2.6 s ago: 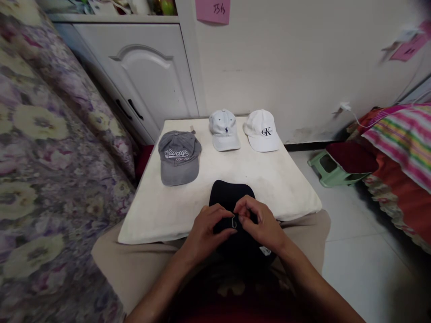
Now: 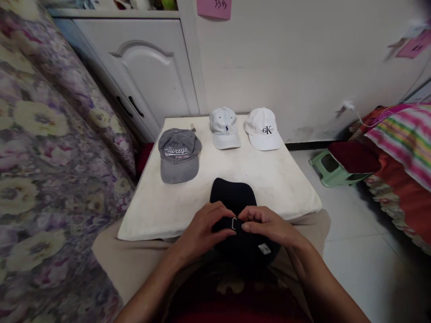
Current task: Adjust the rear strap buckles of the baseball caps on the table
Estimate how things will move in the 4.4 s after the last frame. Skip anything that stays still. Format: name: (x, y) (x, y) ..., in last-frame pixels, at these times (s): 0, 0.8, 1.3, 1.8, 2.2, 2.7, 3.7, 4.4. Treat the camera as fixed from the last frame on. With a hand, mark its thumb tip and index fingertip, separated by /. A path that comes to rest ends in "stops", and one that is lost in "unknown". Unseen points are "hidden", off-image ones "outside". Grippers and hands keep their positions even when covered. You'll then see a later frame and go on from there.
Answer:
dark navy baseball cap: (241, 224) (244, 224) (241, 223) (240, 223) (241, 224) (240, 224) (244, 239) (240, 205)
left hand: (237, 232)/(236, 220) (243, 236)/(242, 225) (234, 229)/(236, 213) (235, 227)/(235, 224) (237, 224)/(234, 230) (237, 218)/(227, 228) (219, 205)/(215, 212) (208, 177)/(210, 174)
right hand: (241, 228)/(241, 227) (241, 228)/(245, 229) (243, 230)/(245, 231) (241, 228)/(246, 231) (241, 229)/(251, 234) (249, 226)/(254, 233) (293, 197)/(275, 192) (262, 173)/(263, 167)

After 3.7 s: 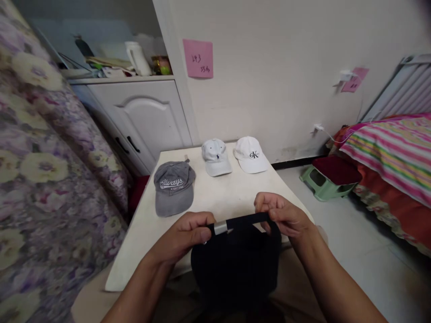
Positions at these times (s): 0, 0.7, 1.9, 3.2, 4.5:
dark navy baseball cap: (236, 262) (235, 231) (232, 213) (227, 226) (251, 225)
left hand: (213, 232)/(211, 240) (204, 207)/(205, 204) (204, 198)/(209, 192) (206, 199)/(219, 193) unknown
right hand: (272, 218)/(260, 214) (252, 197)/(252, 192) (253, 195)/(252, 189) (257, 239)/(249, 237) (285, 254)/(279, 240)

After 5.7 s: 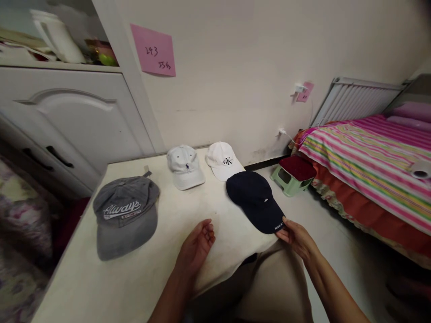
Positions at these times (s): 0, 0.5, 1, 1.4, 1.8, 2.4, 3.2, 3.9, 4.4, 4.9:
gray "Always" baseball cap: (126, 214) (126, 214) (126, 214) (126, 214) (126, 214) (126, 214) (124, 205) (191, 249) (199, 275) (203, 280)
left hand: (206, 225)/(209, 222) (206, 225)/(209, 221) (207, 225)/(209, 222) (203, 234)/(207, 232) (146, 271)/(146, 261) (120, 280)/(119, 269) (105, 231)/(100, 220) (177, 291)/(176, 277) (157, 284)/(162, 275) (158, 273)/(161, 266)
right hand: (280, 219)/(280, 219) (279, 225)/(280, 226) (280, 229)/(280, 228) (270, 252)/(272, 259) (197, 254)/(204, 260) (193, 258)/(198, 262) (194, 257)/(198, 261) (212, 231)/(204, 232) (216, 254)/(210, 246) (223, 245)/(215, 246)

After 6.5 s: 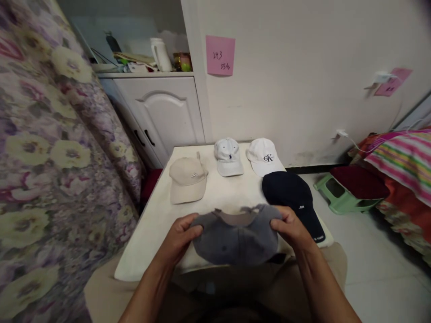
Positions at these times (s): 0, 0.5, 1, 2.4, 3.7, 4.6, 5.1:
gray "Always" baseball cap: (237, 239) (238, 256) (239, 258) (234, 256) (243, 255) (238, 256) (237, 256)
left hand: (204, 227)/(204, 230) (211, 246)/(212, 250) (219, 251)/(216, 250) (229, 245)/(229, 244) (220, 238)/(219, 244) (228, 243)/(230, 252) (230, 245)/(231, 256)
right hand: (271, 223)/(263, 223) (266, 254)/(260, 251) (260, 245)/(259, 249) (228, 244)/(235, 241) (258, 218)/(250, 226) (239, 227)/(243, 232) (234, 231)/(239, 236)

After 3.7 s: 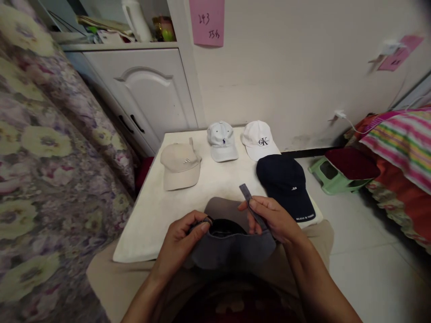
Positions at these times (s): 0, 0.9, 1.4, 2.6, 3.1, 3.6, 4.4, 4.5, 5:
left hand: (209, 223)/(209, 227) (217, 226)/(220, 234) (219, 229)/(221, 238) (220, 228)/(217, 231) (221, 226)/(216, 230) (221, 227)/(218, 230) (219, 222)/(217, 225) (220, 222)/(216, 226) (214, 221)/(217, 232)
right hand: (248, 202)/(240, 210) (228, 211)/(232, 215) (223, 215)/(229, 219) (222, 225)/(224, 228) (226, 226)/(225, 222) (225, 231)/(226, 227) (226, 235)/(222, 225) stops

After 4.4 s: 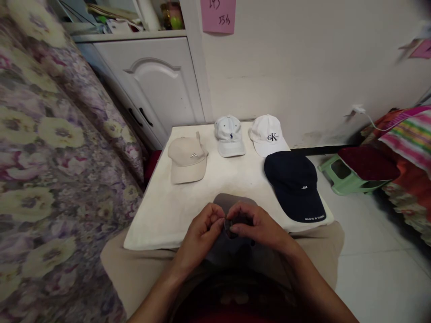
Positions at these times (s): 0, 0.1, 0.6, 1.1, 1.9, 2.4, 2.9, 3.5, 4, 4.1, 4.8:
gray "Always" baseball cap: (235, 235) (236, 235) (236, 236) (235, 236) (234, 235) (231, 237) (234, 236) (234, 236) (232, 235) (231, 234) (226, 233)
left hand: (225, 218)/(222, 221) (226, 217)/(221, 222) (220, 216)/(222, 228) (224, 220)/(219, 233) (217, 223)/(208, 235) (223, 222)/(217, 236) (224, 226)/(215, 239) (224, 230)/(213, 240) (217, 220)/(206, 230) (217, 217)/(205, 227) (217, 209)/(206, 217)
right hand: (231, 231)/(228, 221) (230, 234)/(227, 221) (229, 231)/(227, 220) (229, 229)/(226, 219) (231, 231)/(228, 223) (228, 235)/(225, 226) (232, 233)/(227, 225) (231, 236)/(229, 227) (240, 242)/(240, 236) (242, 239)/(240, 234) (240, 238)/(238, 225)

